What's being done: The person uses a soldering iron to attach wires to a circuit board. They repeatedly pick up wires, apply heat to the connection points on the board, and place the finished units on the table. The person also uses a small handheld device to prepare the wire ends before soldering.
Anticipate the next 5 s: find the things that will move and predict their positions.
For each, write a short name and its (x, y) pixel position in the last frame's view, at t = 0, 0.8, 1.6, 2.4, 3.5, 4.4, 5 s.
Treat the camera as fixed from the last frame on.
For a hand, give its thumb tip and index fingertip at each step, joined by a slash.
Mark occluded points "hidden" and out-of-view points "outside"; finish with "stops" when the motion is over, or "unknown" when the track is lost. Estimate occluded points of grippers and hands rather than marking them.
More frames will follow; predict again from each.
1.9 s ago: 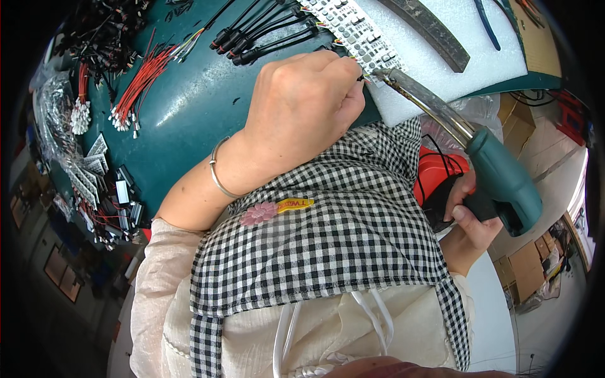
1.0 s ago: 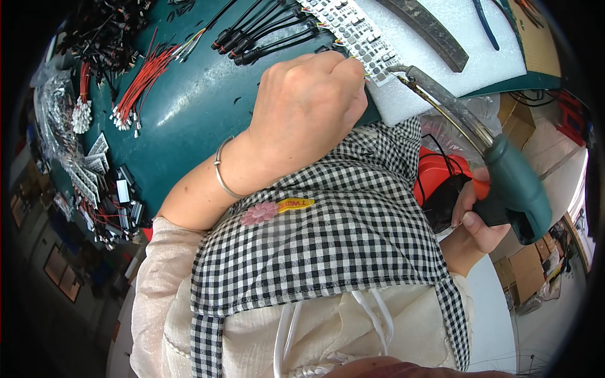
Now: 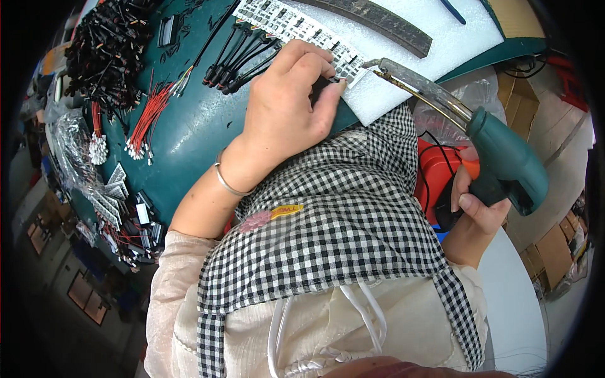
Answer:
green soldering gun: (497, 146) (483, 162) (474, 159) (503, 155) (494, 151) (475, 161) (466, 169)
short black connector cable: (320, 87) (322, 97) (328, 104) hidden hidden (334, 91) (337, 91)
left hand: (335, 84)/(330, 73) (330, 84)/(330, 79) (331, 86)/(336, 80) (337, 84)/(336, 82) (340, 87)/(342, 82) stops
right hand: (463, 196)/(473, 144) (445, 207)/(452, 166) (438, 198)/(451, 158) (462, 200)/(473, 145) (457, 202)/(465, 152) (439, 198)/(451, 167) (433, 194)/(440, 173)

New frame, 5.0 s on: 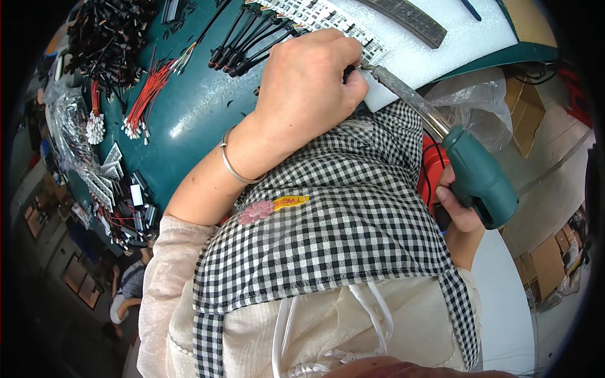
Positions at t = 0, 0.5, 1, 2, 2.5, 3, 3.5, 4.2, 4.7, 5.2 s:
green soldering gun: (473, 168) (521, 107) (448, 4) hidden hidden outside hidden hidden hidden hidden
short black connector cable: (346, 75) hidden hidden (282, 95) stops
small black rectangular housing: (172, 9) (172, 9) (172, 9) (172, 9) (263, 27) (305, 33) (296, 49) (368, 18) (399, 2) (387, 4)
red and black wire lead with white plug: hidden hidden hidden hidden hidden hidden (182, 120) (232, 55) (282, 27) (289, 19)
left hand: (349, 68)/(351, 63) (341, 66)/(343, 62) (348, 76)/(342, 63) (192, 5)/outside (263, 64)/outside (162, 108)/(155, 113) (184, 144)/(166, 142) (249, 45)/(256, 37) (315, 13)/(313, 7) (310, 12)/(304, 4)
right hand: (437, 191)/(446, 170) (453, 140)/(489, 89) (416, 34)/(451, 18) (410, 55)/outside (285, 50)/outside (328, 41)/outside (338, 58)/outside (419, 30)/outside (446, 17)/outside (439, 14)/outside

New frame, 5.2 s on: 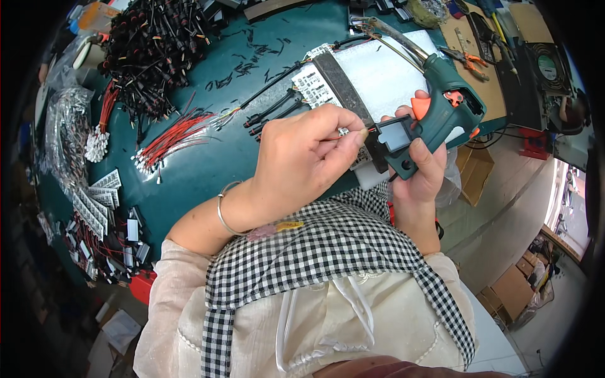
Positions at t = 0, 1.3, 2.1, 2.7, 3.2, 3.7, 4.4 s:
green soldering gun: (446, 87) (446, 88) (425, 95) (421, 110) (411, 118) (393, 113) (414, 102)
small black rectangular housing: (394, 135) (383, 142) (361, 149) hidden hidden hidden hidden
red and black wire lead with white plug: (342, 133) (340, 140) (359, 132) hidden hidden hidden hidden
left hand: (355, 132)/(353, 127) (355, 140)/(356, 120) (356, 132)/(348, 126) (279, 79)/(272, 81) (290, 83)/(281, 82) stops
right hand: (418, 143)/(418, 93) (398, 153)/(416, 95) (357, 167)/(392, 103) (393, 173)/(399, 123) (389, 176)/(400, 130) (374, 170)/(382, 135) (390, 164)/(399, 120)

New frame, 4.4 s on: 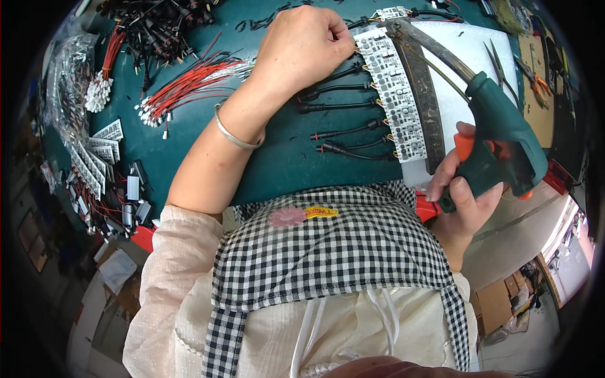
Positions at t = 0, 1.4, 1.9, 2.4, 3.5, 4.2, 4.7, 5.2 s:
green soldering gun: (496, 115) (467, 123) (450, 120) (488, 114) (520, 136) (532, 137) (528, 130) (524, 127)
left hand: (347, 40)/(339, 41) (347, 40)/(340, 40) (346, 39)/(341, 40) (347, 38)/(341, 39) (344, 54)/(337, 43) outside outside outside
right hand: (456, 178)/(468, 124) (424, 181)/(441, 140) (413, 174)/(427, 149) (443, 170)/(459, 131) (481, 181)/(488, 129) (489, 177)/(500, 127) (481, 171)/(497, 122) (476, 162)/(492, 117)

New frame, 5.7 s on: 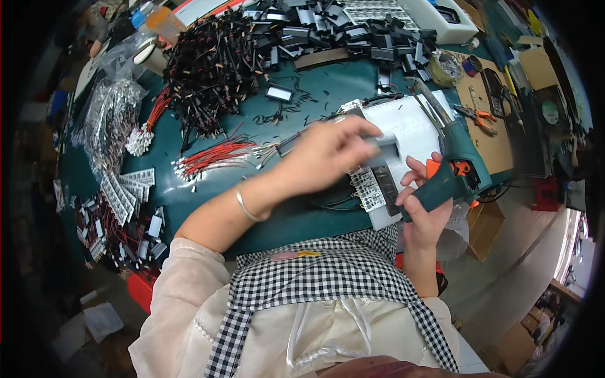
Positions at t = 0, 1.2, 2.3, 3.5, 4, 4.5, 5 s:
green soldering gun: (458, 151) (445, 142) (442, 152) (450, 152) (444, 151) (445, 152) (450, 154)
small black rectangular housing: (381, 149) (399, 192) (388, 202) (393, 199) (382, 202) (383, 202) (397, 197)
red and black wire lead with white plug: hidden (211, 240) (255, 195) (343, 201) (351, 197) (358, 202) (368, 193)
left hand: (369, 149)/(373, 136) (210, 216)/(201, 203) (255, 197)/(257, 193) (362, 202)/(359, 196) (362, 199)/(372, 174) (384, 219)/(380, 174) (364, 190)/(378, 173)
right hand: (407, 194)/(435, 154) (398, 209)/(427, 152) (393, 214)/(422, 156) (400, 212)/(427, 156) (385, 214)/(420, 157) (387, 214)/(423, 159) (401, 209)/(430, 159)

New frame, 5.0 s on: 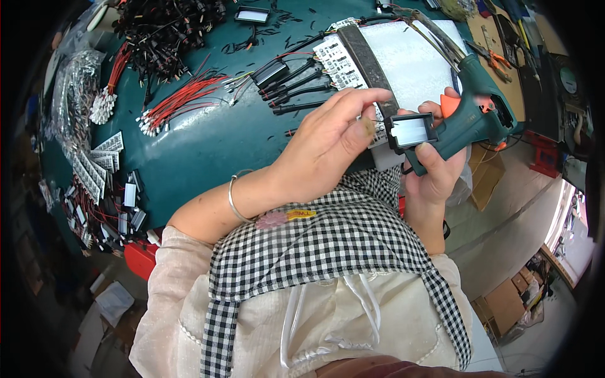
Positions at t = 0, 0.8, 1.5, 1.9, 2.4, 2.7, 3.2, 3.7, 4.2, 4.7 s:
green soldering gun: (478, 87) (478, 88) (462, 82) (444, 83) (463, 96) (452, 117) (447, 110) (403, 75) (410, 59) (419, 107)
small black rectangular housing: (411, 130) (418, 128) (387, 137) (369, 137) hidden hidden hidden hidden (265, 70) (266, 71)
red and black wire lead with white plug: (377, 123) (386, 120) (381, 121) (357, 121) hidden hidden hidden (246, 100) (257, 93) (268, 89)
long dark metal bar: (368, 68) (368, 68) (368, 68) (368, 68) (368, 68) (368, 68) (368, 68) (364, 58) (372, 53) (383, 90)
white circuit board strip: (342, 70) (342, 70) (342, 70) (342, 70) (342, 70) (342, 70) (342, 70) (342, 70) (362, 96) (371, 107)
left hand: (372, 119)/(388, 98) (372, 126)/(373, 128) (384, 129)/(386, 121) (357, 105)/(360, 110) (313, 67)/(308, 64) (318, 67)/(314, 63) (317, 65)/(313, 66) (321, 72)/(315, 68) (333, 69)/(325, 66) (343, 68)/(334, 65)
right hand: (420, 146)/(449, 90) (425, 144)/(449, 91) (386, 154)/(432, 88) (370, 153)/(413, 90) (395, 160)/(429, 103) (415, 179)/(428, 125) (395, 166)/(420, 120) (391, 115)/(418, 78) (395, 98)/(427, 64) (393, 140)/(431, 111)

